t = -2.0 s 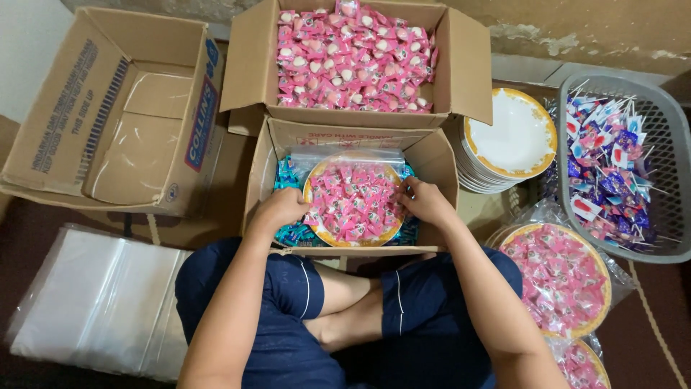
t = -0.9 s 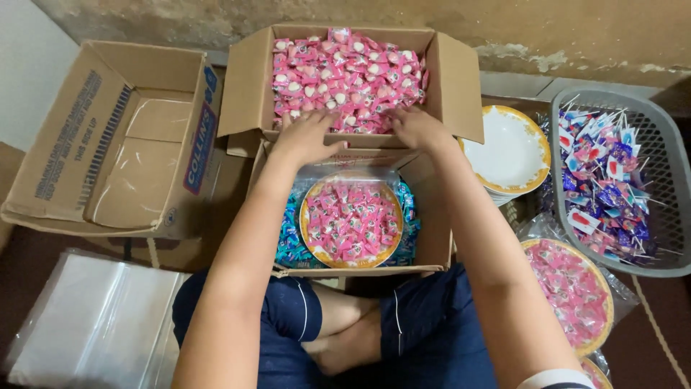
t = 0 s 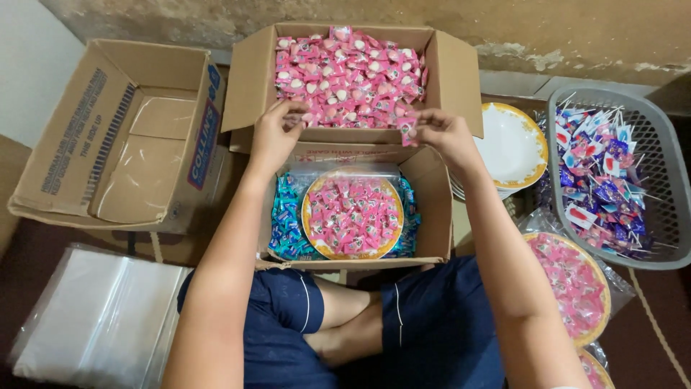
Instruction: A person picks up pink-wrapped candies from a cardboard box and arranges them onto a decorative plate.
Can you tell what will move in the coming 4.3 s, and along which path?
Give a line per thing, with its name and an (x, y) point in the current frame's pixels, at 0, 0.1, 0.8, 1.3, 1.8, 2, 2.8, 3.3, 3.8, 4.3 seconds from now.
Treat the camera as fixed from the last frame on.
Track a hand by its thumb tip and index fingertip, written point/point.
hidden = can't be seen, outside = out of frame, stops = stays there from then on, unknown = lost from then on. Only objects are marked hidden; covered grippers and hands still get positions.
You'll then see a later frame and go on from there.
yellow-rimmed plate of pink candies: (352, 216) (352, 216) (352, 216) (352, 216) (352, 216) (348, 218) (347, 215) (352, 206) (366, 222) (367, 222)
clear plastic bag: (345, 176) (345, 176) (345, 176) (345, 176) (345, 176) (342, 181) (341, 177) (342, 174) (354, 184) (358, 182)
pink-wrapped candy: (306, 117) (310, 128) (335, 218) hidden hidden hidden hidden hidden hidden hidden
pink-wrapped candy: (408, 131) (414, 138) (386, 209) (384, 211) hidden hidden hidden hidden hidden hidden
left hand: (305, 128)/(310, 110) (308, 138)/(310, 119) (333, 232)/(343, 221) (345, 246)/(349, 233) (302, 202)/(287, 192) (308, 201)/(293, 184) (302, 193)/(298, 184) (305, 190)/(300, 175) (311, 209)/(311, 197) (311, 207)/(315, 204)
right hand: (412, 134)/(415, 118) (419, 143)/(420, 129) (388, 222)/(384, 209) (384, 222)/(386, 210) (406, 211)/(408, 203) (392, 222)/(398, 217) (395, 211)/(396, 205) (413, 203)/(407, 191) (424, 218)/(416, 199) (424, 204)/(415, 197)

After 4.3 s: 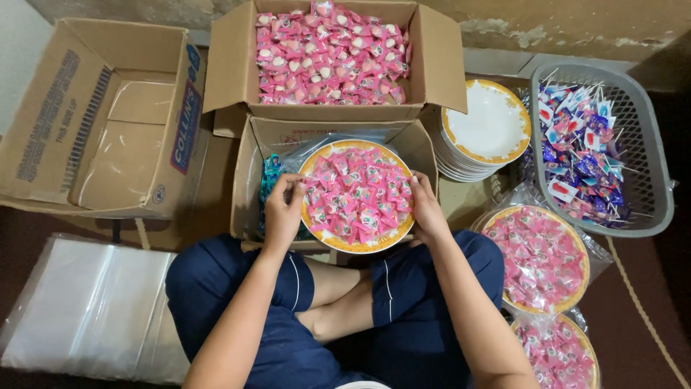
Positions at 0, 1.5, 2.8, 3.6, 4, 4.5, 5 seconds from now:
yellow-rimmed plate of pink candies: (357, 196) (359, 210) (363, 187) (366, 187) (367, 184) (373, 176) (368, 186)
left hand: (302, 184)/(305, 181) (300, 177)/(283, 141) (314, 180)/(293, 159) (311, 175)/(292, 161) (308, 175)/(305, 180) (318, 181)/(315, 183) (313, 169)/(299, 140)
right hand: (414, 179)/(405, 173) (413, 176)/(404, 163) (425, 173)/(421, 156) (423, 171)/(418, 155) (428, 172)/(424, 154) (434, 172)/(433, 153) (426, 173)/(422, 154)

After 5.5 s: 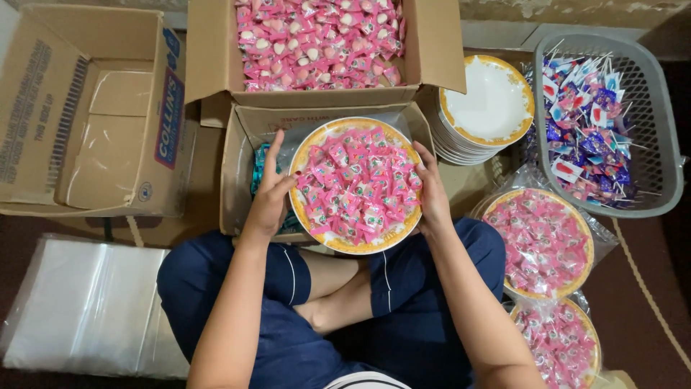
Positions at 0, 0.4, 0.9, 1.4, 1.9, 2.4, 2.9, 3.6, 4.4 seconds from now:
yellow-rimmed plate of pink candies: (356, 185) (356, 183) (356, 190) (357, 186) (362, 182) (367, 168) (368, 168) (374, 172) (423, 175)
clear plastic bag: (348, 146) (346, 144) (349, 147) (348, 144) (350, 142) (357, 134) (359, 135) (365, 138) (408, 146)
left hand: (297, 177)/(281, 131) (296, 181)/(307, 154) (307, 166)/(288, 150) (300, 185)/(299, 158) (297, 166)/(300, 162) (302, 172)/(306, 168) (289, 167)/(281, 163) (305, 161)/(307, 175) (366, 180)/(363, 196)
right hand: (424, 166)/(420, 145) (420, 167)/(422, 143) (420, 165)/(415, 143) (422, 164)/(418, 141) (426, 164)/(423, 142) (434, 163)/(434, 140) (436, 164)/(437, 141) (441, 167)/(444, 144) (486, 181)/(489, 159)

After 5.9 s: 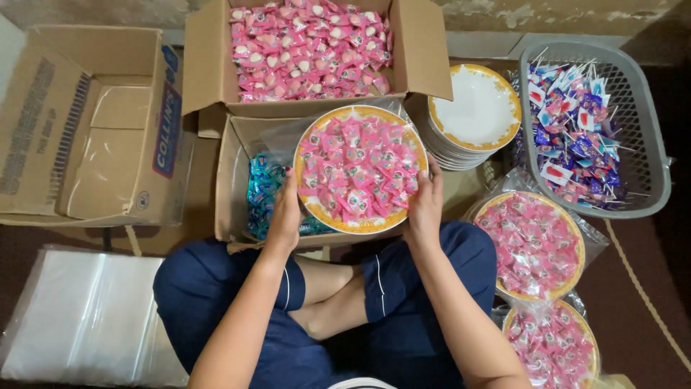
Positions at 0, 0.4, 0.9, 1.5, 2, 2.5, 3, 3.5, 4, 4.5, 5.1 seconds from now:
yellow-rimmed plate of pink candies: (361, 169) (320, 167) (309, 164) (298, 164) (302, 167) (316, 170) (331, 167) (337, 152) (333, 110) (336, 106) (338, 101)
clear plastic bag: (348, 140) (308, 141) (296, 141) (285, 141) (287, 144) (302, 145) (315, 145) (322, 132) (320, 97) (325, 94) (326, 90)
left hand: (289, 163)/(310, 170) (249, 173)/(259, 161) (242, 176)/(245, 166) (235, 176)/(237, 168) (239, 179)/(243, 169) (247, 175)/(255, 167) (290, 178)/(282, 175) (298, 196)/(289, 182) (280, 137)/(283, 139) (291, 139)/(293, 141) (303, 142)/(308, 143)
right hand: (425, 174)/(428, 158) (389, 163)/(390, 149) (390, 166)/(400, 140) (325, 188)/(316, 172) (333, 201)/(319, 185) (377, 182)/(371, 164) (383, 185)/(379, 172) (386, 181)/(385, 168) (379, 142)/(380, 132) (377, 140)/(381, 129) (375, 133)/(386, 122)

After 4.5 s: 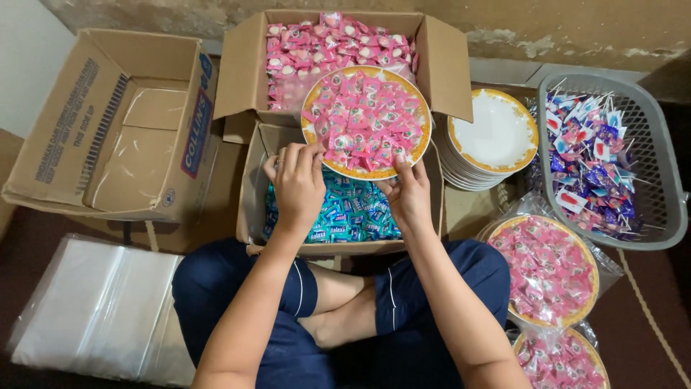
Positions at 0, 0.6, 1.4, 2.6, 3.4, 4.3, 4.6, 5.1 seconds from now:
yellow-rimmed plate of pink candies: (366, 122) (368, 118) (367, 111) (360, 113) (353, 113) (371, 101) (373, 100) (382, 92)
clear plastic bag: (356, 110) (358, 107) (358, 103) (361, 105) (366, 118) (367, 135) (370, 135) (376, 144)
left hand: (322, 150)/(324, 152) (334, 155)/(338, 156) (360, 183)/(369, 184) (359, 174)/(343, 165) (355, 176)/(363, 184) (290, 195)/(294, 208) (296, 198)/(298, 203) (304, 227)/(305, 232)
right hand: (401, 157)/(405, 146) (400, 150)/(410, 140) (397, 149)/(415, 135) (391, 149)/(406, 133) (385, 148)/(400, 132) (395, 137)/(418, 125) stops

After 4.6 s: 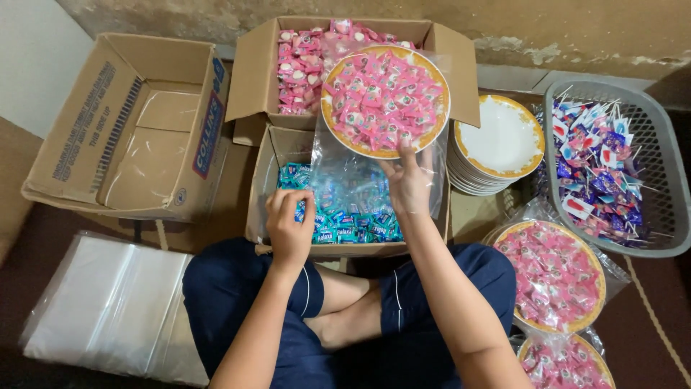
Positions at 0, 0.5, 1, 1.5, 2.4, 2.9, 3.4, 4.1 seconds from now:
clear plastic bag: (381, 136) (386, 144) (381, 151) stops
left hand: (309, 194)/(312, 198) (316, 223)/(318, 226) (316, 231)/(318, 235) (325, 173)/(317, 164) (339, 139)/(336, 145) (338, 135)/(330, 141) (335, 137)/(330, 138) (335, 142)/(328, 145)
right hand: (405, 135)/(427, 125) (409, 133)/(432, 124) (402, 137)/(423, 128) (403, 135)/(428, 124) (413, 140)/(434, 134) (410, 138)/(433, 130) (424, 175)/(439, 158) (468, 194)/(463, 170)

